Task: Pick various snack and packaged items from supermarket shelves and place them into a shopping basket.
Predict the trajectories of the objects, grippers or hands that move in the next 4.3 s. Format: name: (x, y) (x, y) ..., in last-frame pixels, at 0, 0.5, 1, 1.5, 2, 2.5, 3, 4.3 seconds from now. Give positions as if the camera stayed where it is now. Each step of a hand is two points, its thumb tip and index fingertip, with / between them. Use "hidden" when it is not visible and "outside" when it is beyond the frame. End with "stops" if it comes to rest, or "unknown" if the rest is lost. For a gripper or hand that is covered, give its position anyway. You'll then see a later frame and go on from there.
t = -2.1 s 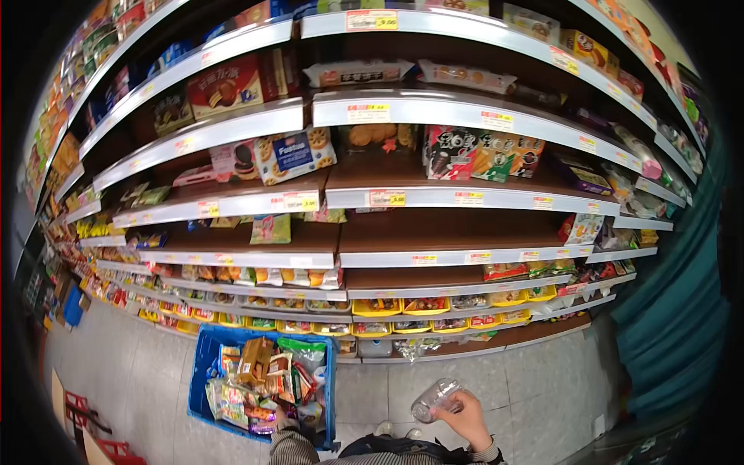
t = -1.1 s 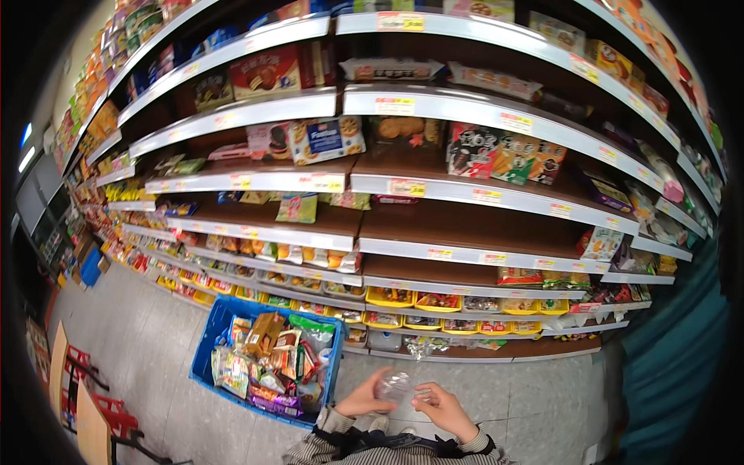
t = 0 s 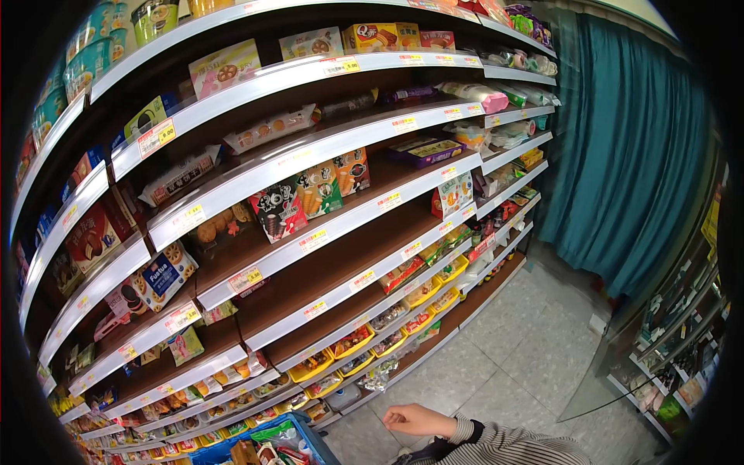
clear plastic cup: hidden hidden (378, 371) (379, 366) (361, 369) (360, 372) hidden hidden
purple and cream biscuit pack: (428, 151) (428, 151) (428, 151) (428, 151) (433, 149) (430, 149) (392, 235) outside
left hand: (331, 450)/(317, 438) (371, 433)/(367, 422) (396, 384)/(389, 371) (398, 380)/(386, 376) (389, 372)/(380, 363) (381, 381)/(370, 376) (377, 358)/(369, 346) outside
right hand: (388, 427)/(386, 422) (402, 407)/(398, 405) (434, 337)/(430, 336) (445, 231)/(443, 229) (424, 167)/(422, 159) (424, 163)/(421, 158) (411, 274)/(411, 271) (401, 344)/(398, 345)

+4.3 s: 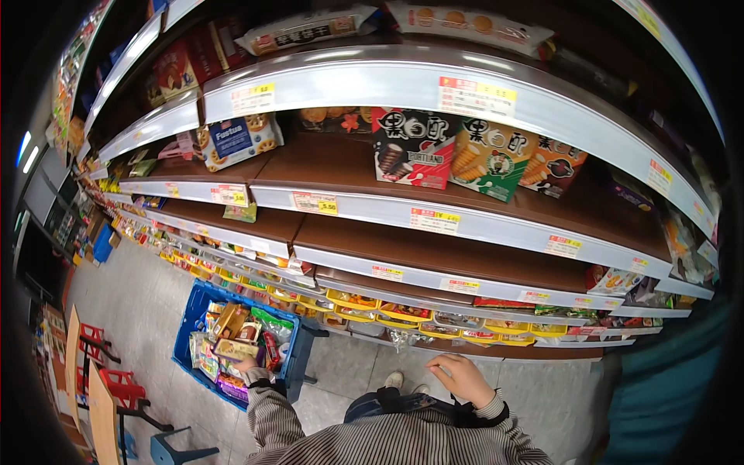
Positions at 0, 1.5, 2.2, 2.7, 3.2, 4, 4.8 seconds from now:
left hand: (243, 351)/(233, 354) (412, 333)/(417, 324) (488, 384)/(493, 376) (544, 371)/(546, 366) unknown
right hand: (434, 371)/(432, 367) (457, 418)/(461, 405) (520, 440)/(525, 429) (569, 423)/(572, 416) (602, 395)/(603, 389) (645, 369)/(644, 363) unknown

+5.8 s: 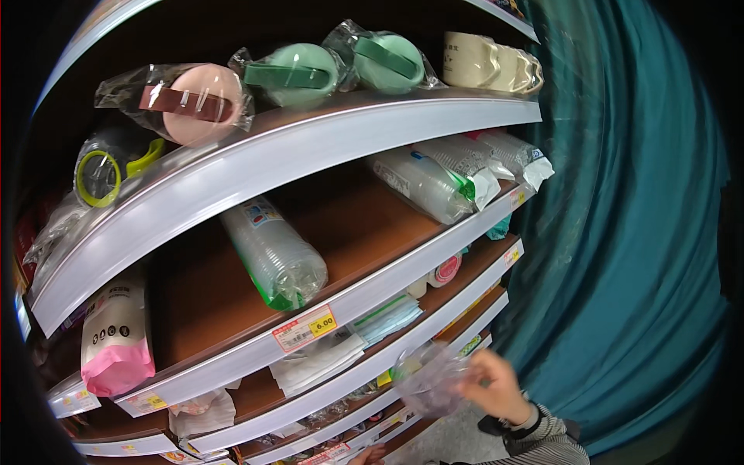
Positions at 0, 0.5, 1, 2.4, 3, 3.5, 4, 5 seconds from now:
clear cup in plastic wrap: (432, 379) (367, 452) (355, 458) (387, 459) outside outside hidden hidden
teal pack of disposable cups: (500, 228) (500, 228) (489, 230) (518, 336) (432, 459) outside hidden hidden
left hand: (378, 464)/(381, 448) outside/(374, 455) outside/(356, 456) outside/(377, 445) outside outside unknown
right hand: (458, 387)/(468, 373) (403, 410)/(403, 398) (482, 235)/(490, 224) (534, 362)/(543, 370) (435, 459)/(449, 456) outside outside unknown

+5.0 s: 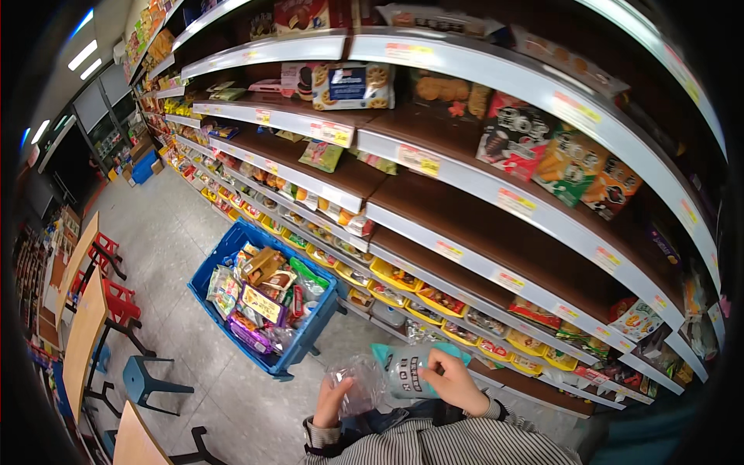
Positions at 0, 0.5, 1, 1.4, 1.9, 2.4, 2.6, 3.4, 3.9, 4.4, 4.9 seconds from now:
clear cup in plastic wrap: (356, 385) (291, 304) (314, 293) (310, 291) (304, 295) stops
teal pack of disposable cups: (416, 371) (287, 323) (311, 331) (314, 333) (291, 315) (245, 249) (236, 242) (231, 261) stops
left hand: (351, 381)/(352, 369) (299, 319)/(282, 296) (322, 300)/(309, 277) (315, 303)/(300, 277) (334, 381)/(356, 336) (273, 283)/(255, 258) (254, 262)/(242, 250) (255, 278)/(249, 273) (311, 323)/(313, 321) (329, 352)/(332, 343) (324, 348)/(326, 341)
right hand: (419, 373)/(434, 374) (347, 365)/(359, 372) (358, 371)/(368, 380) (356, 366)/(366, 375) (330, 361)/(343, 366) (339, 356)/(345, 349) (340, 360)/(342, 354) (338, 366)/(343, 358) (333, 367)/(333, 359) (349, 375)/(343, 362) (347, 372)/(345, 362)

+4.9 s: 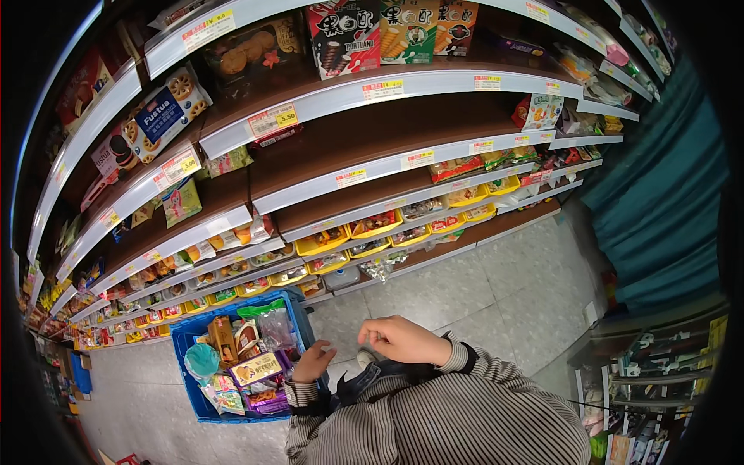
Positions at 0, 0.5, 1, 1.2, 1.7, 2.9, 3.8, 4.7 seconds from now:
left hand: (334, 351)/(328, 344) (343, 349)/(336, 343) (336, 356)/(332, 348) (338, 355)/(337, 351) (369, 354)/(366, 345) (441, 282)/(434, 274) (411, 259)/(413, 254) (416, 249)/(414, 245)
right hand: (378, 346)/(367, 340) (387, 341)/(371, 337) (366, 348)/(356, 346) (369, 356)/(357, 352) (413, 361)/(396, 355) (499, 252)/(496, 239) unknown

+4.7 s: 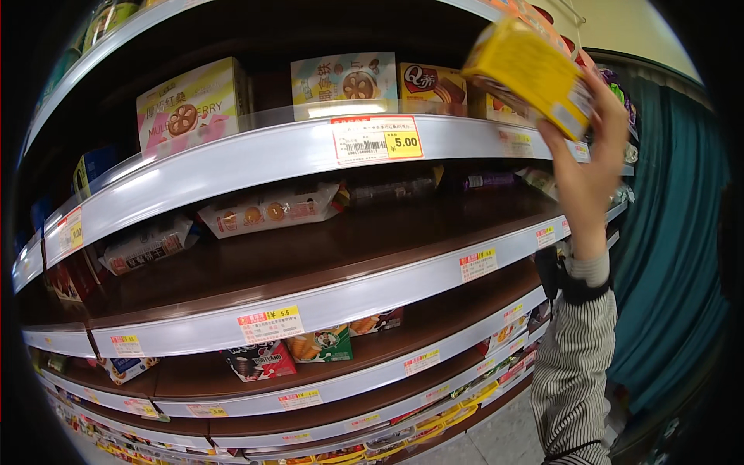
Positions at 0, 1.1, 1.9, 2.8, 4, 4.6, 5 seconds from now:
yellow Q cake box: (529, 76) outside outside outside stops
left hand: outside (413, 464)/(409, 453) outside outside unknown
right hand: (548, 124)/(585, 78) (441, 456)/(436, 449) outside outside unknown

